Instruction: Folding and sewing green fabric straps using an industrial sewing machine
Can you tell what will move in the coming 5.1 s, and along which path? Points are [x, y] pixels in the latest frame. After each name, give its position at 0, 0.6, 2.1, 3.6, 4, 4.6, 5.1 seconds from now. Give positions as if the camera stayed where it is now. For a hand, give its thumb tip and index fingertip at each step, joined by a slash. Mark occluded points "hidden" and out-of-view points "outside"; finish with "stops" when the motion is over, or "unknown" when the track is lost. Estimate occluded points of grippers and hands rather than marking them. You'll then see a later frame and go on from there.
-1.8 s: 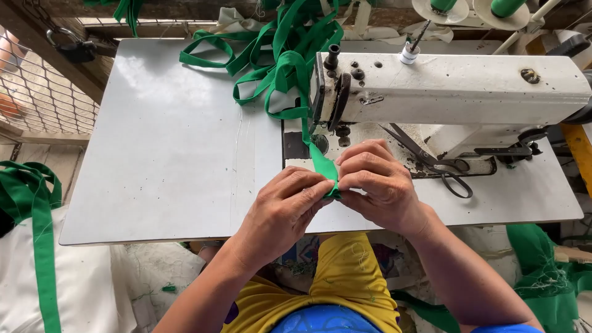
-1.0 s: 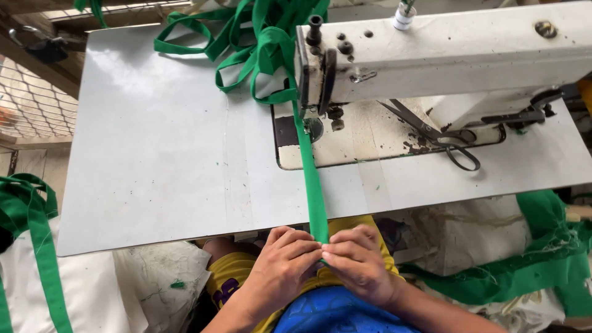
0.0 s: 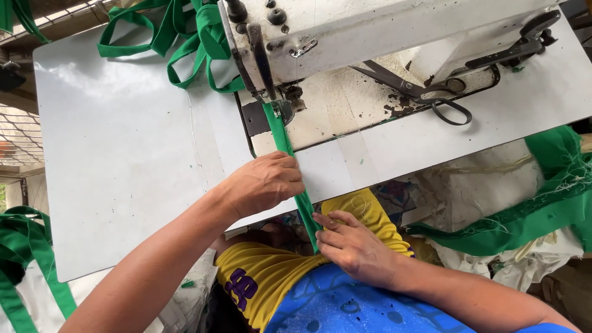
left hand: [292, 183]/[284, 195] [300, 203]/[301, 192] [307, 204]/[304, 202] [289, 153]/[284, 135] [285, 157]/[297, 151] [298, 158]/[287, 165] [296, 173]/[284, 143]
right hand: [322, 241]/[322, 246] [324, 245]/[319, 245] [307, 254]/[314, 247] [319, 244]/[313, 249] stops

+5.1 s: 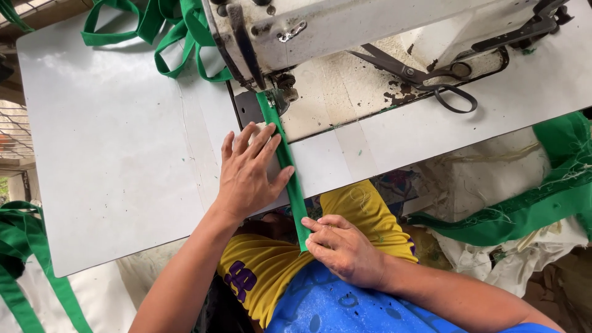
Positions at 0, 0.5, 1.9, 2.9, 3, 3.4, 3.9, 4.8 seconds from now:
green fabric strap: [287, 166] [286, 170] [282, 155] [278, 140] [276, 134] [273, 125] [271, 118] [270, 114]
left hand: [290, 169]/[277, 138] [295, 185]/[281, 147] [280, 158]/[280, 148] [280, 152]/[281, 132] [276, 144]/[275, 123] [282, 157]/[284, 149] [276, 141]/[278, 135] [268, 143]/[273, 132]
right hand: [312, 245]/[306, 247] [310, 244]/[305, 246] [297, 219]/[294, 215] [283, 180]/[281, 182] [281, 172]/[280, 172] [286, 171]/[283, 169] [278, 156]/[278, 153] [275, 161]/[279, 133]

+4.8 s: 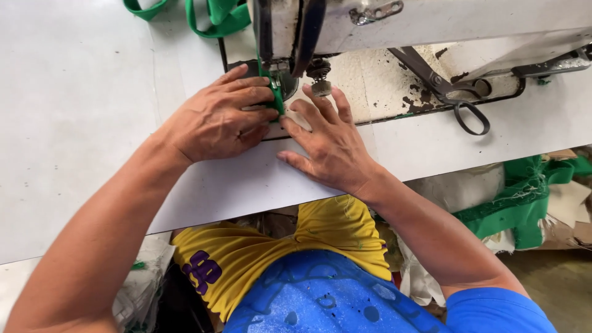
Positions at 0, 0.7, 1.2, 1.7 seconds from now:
green fabric strap: [274, 93] [257, 50] [249, 39] [249, 39]
pile of sewn green straps: [199, 13] [199, 13] [199, 13] outside
left hand: [269, 130]/[276, 117] [251, 82]/[254, 66] outside outside
right hand: [275, 154]/[283, 119] [284, 150]/[288, 115] [286, 141]/[290, 116] [296, 138]/[300, 113]

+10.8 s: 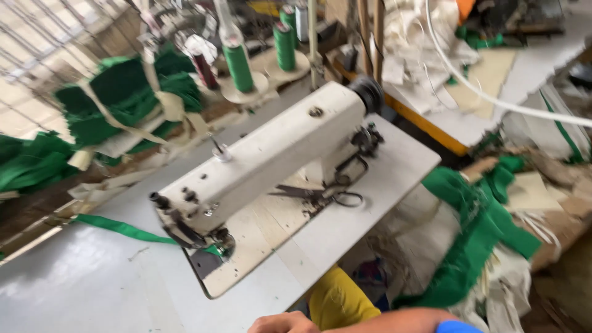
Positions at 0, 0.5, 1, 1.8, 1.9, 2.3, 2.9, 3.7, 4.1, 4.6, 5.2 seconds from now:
green fabric strap: hidden hidden outside outside outside outside outside outside outside outside [220, 332]
right hand: outside outside outside outside outside/[235, 331] [230, 330]/[229, 325] outside outside [226, 324]/[229, 320] [210, 316]/[211, 320] [212, 304]/[212, 300]

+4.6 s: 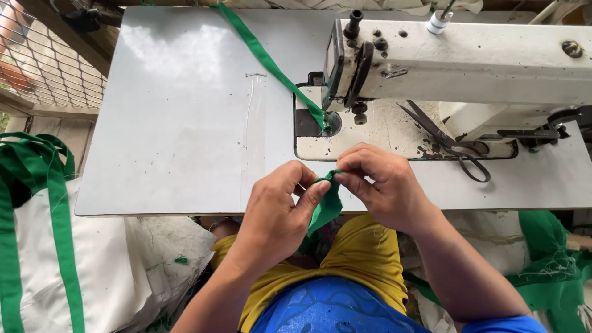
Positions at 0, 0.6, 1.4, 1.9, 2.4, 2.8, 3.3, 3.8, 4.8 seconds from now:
green fabric strap: [327, 202] [330, 188] [317, 189] [316, 204] [331, 214] [331, 215] [321, 206] [322, 200] [326, 189]
left hand: [326, 182]/[317, 190] [325, 153]/[329, 172] [313, 152]/[318, 164] [301, 200]/[307, 182] [326, 197]/[325, 186] [323, 197]/[322, 189] [298, 173]/[301, 171] [324, 175]/[325, 172] [308, 149]/[305, 147]
right hand: [339, 169]/[335, 173] [334, 161]/[337, 159] [318, 162]/[317, 159] [317, 181]/[314, 178] [333, 193]/[333, 173] [328, 192]/[324, 186] [340, 192]/[323, 181] [316, 190]/[311, 194] [322, 210]/[340, 199]

